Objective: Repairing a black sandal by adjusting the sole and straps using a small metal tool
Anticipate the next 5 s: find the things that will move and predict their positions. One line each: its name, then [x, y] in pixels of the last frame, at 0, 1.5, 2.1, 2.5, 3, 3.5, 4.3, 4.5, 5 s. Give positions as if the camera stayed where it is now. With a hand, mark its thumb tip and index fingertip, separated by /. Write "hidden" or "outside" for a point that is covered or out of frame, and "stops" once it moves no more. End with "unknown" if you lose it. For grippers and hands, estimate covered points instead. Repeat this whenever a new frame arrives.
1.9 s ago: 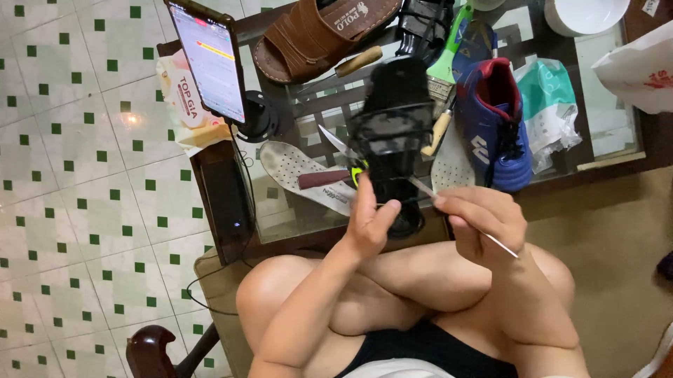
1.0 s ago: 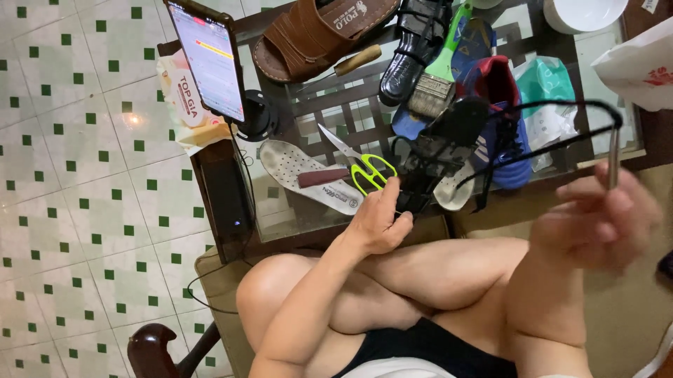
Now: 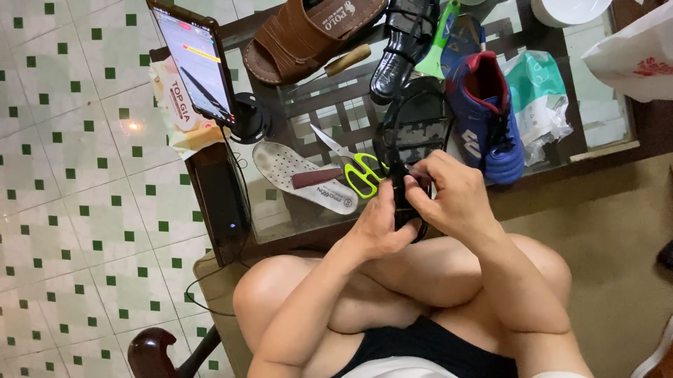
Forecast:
black sandal: [415, 147] [337, 132] [321, 127] [349, 136] [372, 138] [376, 138] [380, 140] [388, 145] [378, 141]
metal tweezers: [421, 176] [442, 329] [451, 284] [430, 216] [409, 224] [400, 234] [394, 228] [403, 231] [417, 227]
left hand: [421, 223]/[404, 191] [358, 194]/[349, 149] [350, 194]/[336, 154] [373, 204]/[359, 168] [385, 213]/[376, 170] [380, 208]/[378, 167] [384, 207]/[379, 176] [386, 208]/[384, 181] [384, 199]/[382, 173]
right hand: [405, 176]/[412, 179] [459, 334]/[456, 321] [461, 293]/[424, 257] [405, 202]/[396, 196] [394, 196]/[384, 200] [397, 203]/[384, 201] [395, 193]/[390, 189] [396, 199]/[391, 192] [395, 195]/[392, 198]

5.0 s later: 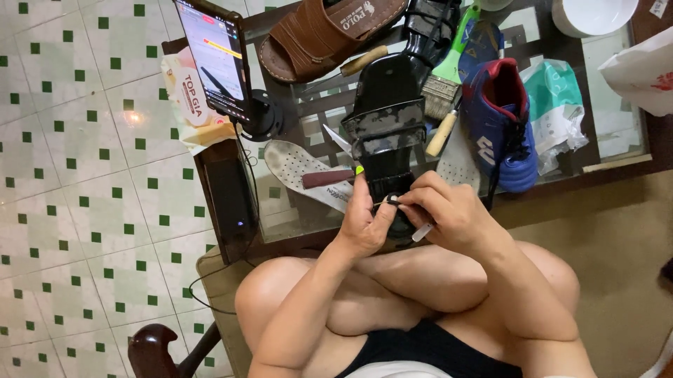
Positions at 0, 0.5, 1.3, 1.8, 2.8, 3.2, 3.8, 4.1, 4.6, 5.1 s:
black sandal: [387, 142] [389, 144] [377, 140] [372, 139] [381, 145] [373, 143] [407, 151] [378, 144] [371, 140] [412, 151]
metal tweezers: [425, 230] [522, 230] [458, 216] [450, 215] [460, 222] [448, 221] [438, 221] [458, 221] [444, 219] [453, 226]
left hand: [391, 201]/[390, 174] [388, 212]/[389, 165] [387, 209]/[381, 164] [384, 210]/[378, 167] [391, 205]/[387, 173] [389, 205]/[385, 175] [402, 213]/[400, 184] [390, 205]/[384, 171] [382, 205]/[379, 174] [403, 217]/[399, 191]
right hand: [404, 197]/[401, 200] [543, 243]/[475, 197] [452, 221]/[434, 208] [428, 220]/[421, 204] [441, 221]/[428, 212] [437, 223]/[419, 212] [426, 224]/[410, 210] [448, 222]/[429, 209] [436, 224]/[415, 211] [441, 224]/[428, 217]

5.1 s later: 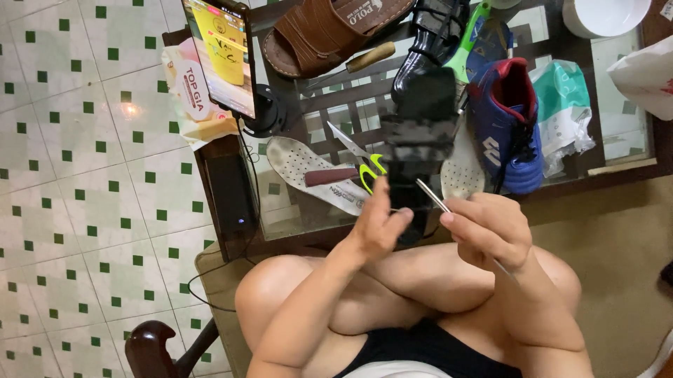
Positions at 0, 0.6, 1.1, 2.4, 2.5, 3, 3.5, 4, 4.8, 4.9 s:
black sandal: [419, 149] [379, 137] [379, 135] [392, 142] [390, 141] [421, 151] [414, 154] [387, 141] [448, 185] [442, 174]
metal tweezers: [463, 226] [465, 220] [452, 218] [454, 215] [454, 215] [468, 214] [512, 218] [455, 218] [520, 176] [523, 180]
left hand: [407, 215]/[404, 190] [386, 197]/[377, 154] [384, 194]/[377, 155] [402, 200]/[388, 155] [401, 200]/[385, 153] [410, 212]/[405, 180] [401, 208]/[409, 169] [387, 194]/[384, 161] [414, 228]/[429, 194] [409, 223]/[423, 179]
right hand: [449, 224]/[436, 216] [457, 225]/[436, 205] [447, 227]/[422, 206] [453, 219]/[430, 204] [451, 218]/[428, 204] [458, 215]/[443, 204] [489, 209]/[484, 197] [451, 219]/[432, 208] [523, 206]/[524, 189] [524, 186]/[518, 173]

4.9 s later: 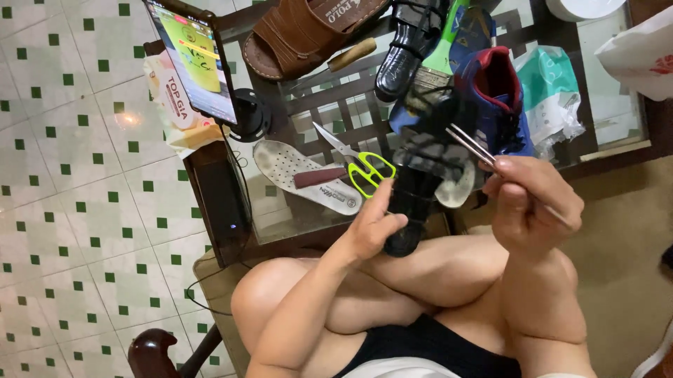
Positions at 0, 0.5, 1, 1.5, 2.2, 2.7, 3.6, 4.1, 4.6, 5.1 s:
black sandal: [429, 170] [385, 145] [383, 143] [420, 162] [388, 144] [395, 141] [389, 139] [414, 119] [493, 69] [426, 106]
metal tweezers: [507, 173] [453, 209] [447, 214] [520, 201] [415, 178] [423, 178] [420, 179] [441, 157] [497, 128] [459, 157]
left hand: [399, 221]/[411, 176] [381, 201]/[378, 159] [385, 202]/[378, 160] [404, 219]/[409, 183] [387, 195]/[378, 158] [384, 197]/[389, 159] [364, 184]/[361, 188] [316, 192]/[319, 191] [410, 243]/[423, 237] [374, 172]/[369, 138]
right hand: [507, 179]/[502, 167] [458, 209]/[433, 201] [442, 215]/[425, 207] [514, 199]/[486, 183] [396, 198]/[398, 177] [398, 194]/[407, 202] [391, 190]/[408, 197] [411, 164]/[414, 165] [465, 135]/[473, 129] [431, 173]/[443, 172]

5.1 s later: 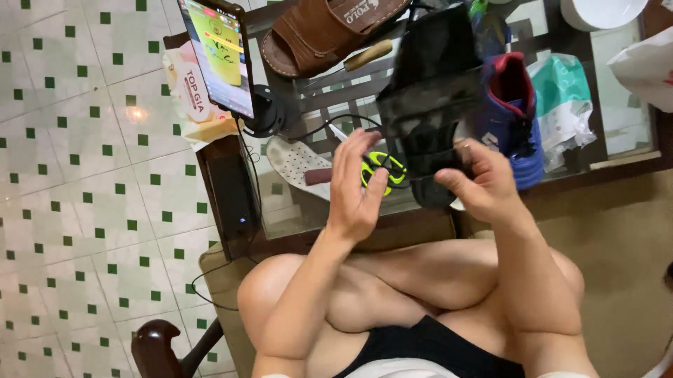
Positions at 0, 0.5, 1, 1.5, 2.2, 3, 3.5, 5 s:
black sandal: [433, 107] [444, 102] [429, 116] [432, 112] [418, 123] [398, 126] [403, 128] [370, 122]
metal tweezers: [465, 158] [467, 152] [455, 164] [454, 166] [454, 168] [463, 209] [483, 223] [424, 232]
left hand: [383, 169]/[379, 136] [411, 193]/[417, 208] [410, 202]/[386, 183] [400, 195]/[407, 207] [407, 203]/[409, 176] [396, 207]/[397, 183] [393, 216]/[398, 187] [391, 210]/[387, 180]
right hand: [438, 173]/[449, 173] [442, 159]/[442, 157] [426, 172]/[429, 167] [423, 176]/[426, 173] [424, 185]/[427, 179] [520, 229]/[464, 217] [456, 227]/[444, 219] [412, 239]/[403, 222]

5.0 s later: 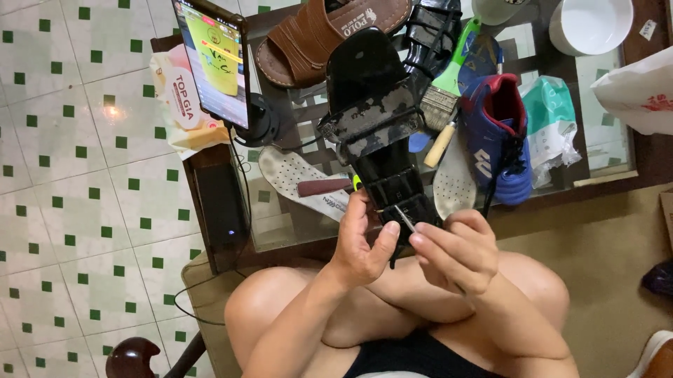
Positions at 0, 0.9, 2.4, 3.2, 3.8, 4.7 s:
black sandal: [379, 136] [414, 149] [417, 149] [408, 149] [383, 144] [396, 142]
metal tweezers: [431, 249] [458, 252] [427, 259] [422, 261] [457, 242] [442, 244]
left hand: [397, 225]/[393, 194] [399, 230]/[400, 207] [402, 212]/[396, 208] [385, 218]/[391, 209] [379, 219]/[381, 198] [393, 209]/[386, 201]
right hand: [420, 255]/[410, 238] [438, 258]/[423, 238] [414, 248]/[413, 249] [409, 254]/[405, 252] [447, 245]/[421, 225] [430, 244]/[411, 229]

